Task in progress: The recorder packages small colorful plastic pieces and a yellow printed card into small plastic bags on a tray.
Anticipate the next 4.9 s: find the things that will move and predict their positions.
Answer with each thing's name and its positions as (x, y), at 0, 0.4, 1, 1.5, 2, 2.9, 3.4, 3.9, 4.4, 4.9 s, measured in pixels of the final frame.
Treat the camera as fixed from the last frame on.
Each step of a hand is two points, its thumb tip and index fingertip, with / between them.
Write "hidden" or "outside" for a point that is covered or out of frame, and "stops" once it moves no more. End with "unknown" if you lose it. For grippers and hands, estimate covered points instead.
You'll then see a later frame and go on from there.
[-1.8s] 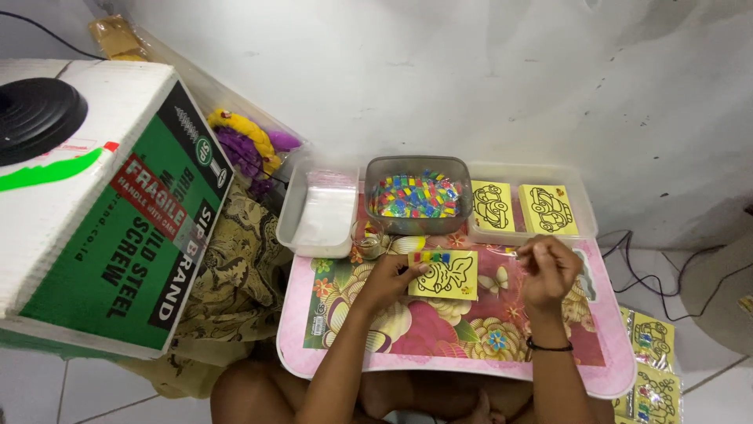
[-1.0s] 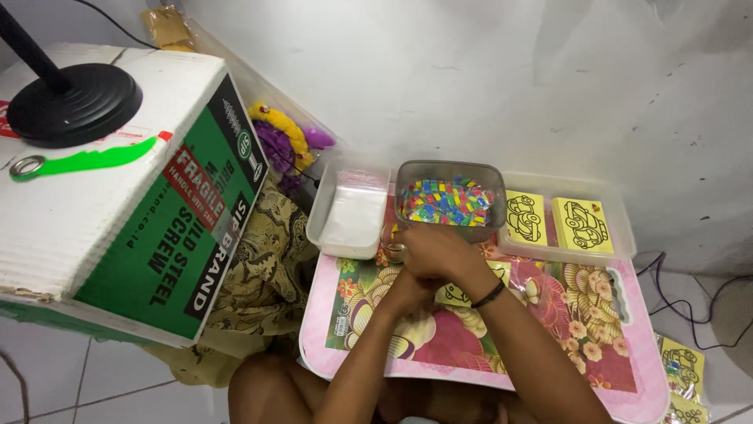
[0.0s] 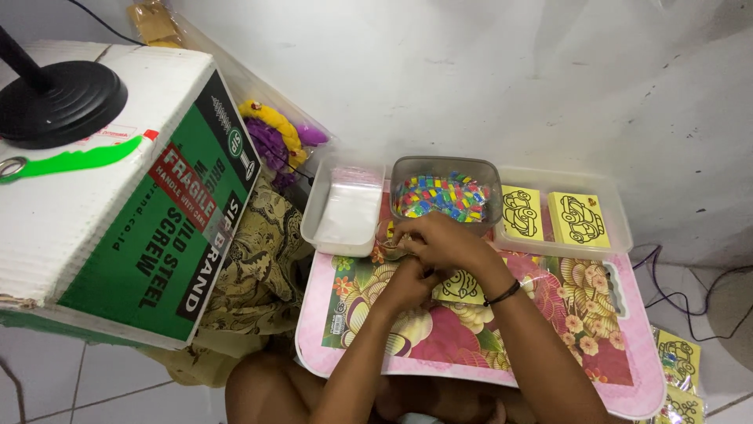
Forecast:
small clear plastic bag: hidden (422, 234) (517, 274) stops
right hand: (401, 247)/(397, 242) (435, 226)/(434, 230) (547, 263)/(549, 265) (539, 273)/(540, 265) (558, 266)/(562, 259) (545, 266)/(547, 263) (553, 268)/(557, 264) (550, 268)/(558, 257) (548, 268)/(566, 252) (544, 267)/(549, 264)

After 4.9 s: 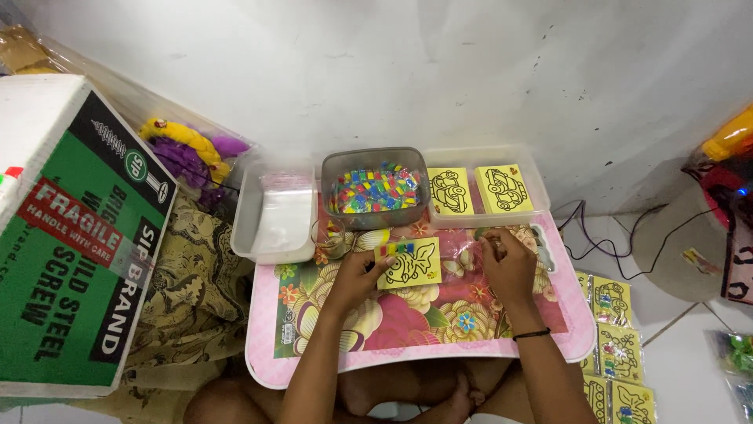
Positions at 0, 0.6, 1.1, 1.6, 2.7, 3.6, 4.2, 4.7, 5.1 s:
right hand: (483, 240)/(487, 236) (482, 243)/(486, 239) (479, 246)/(491, 233) (479, 248)/(479, 245) (430, 272)/(431, 270) (431, 267)/(435, 267) (430, 267)/(432, 265) (435, 258)/(433, 256) (434, 261)/(428, 258)

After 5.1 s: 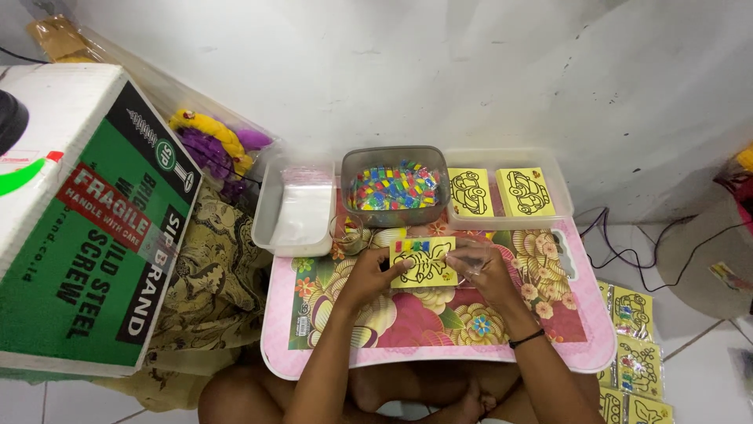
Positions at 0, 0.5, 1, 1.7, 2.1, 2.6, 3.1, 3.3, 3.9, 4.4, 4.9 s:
right hand: (449, 261)/(443, 258) (448, 262)/(436, 265) (448, 262)/(434, 255) (450, 261)/(437, 259) (449, 255)/(441, 253) (446, 258)/(436, 248) (446, 260)/(442, 254) (441, 269)/(440, 260) (434, 269)/(446, 266) stops

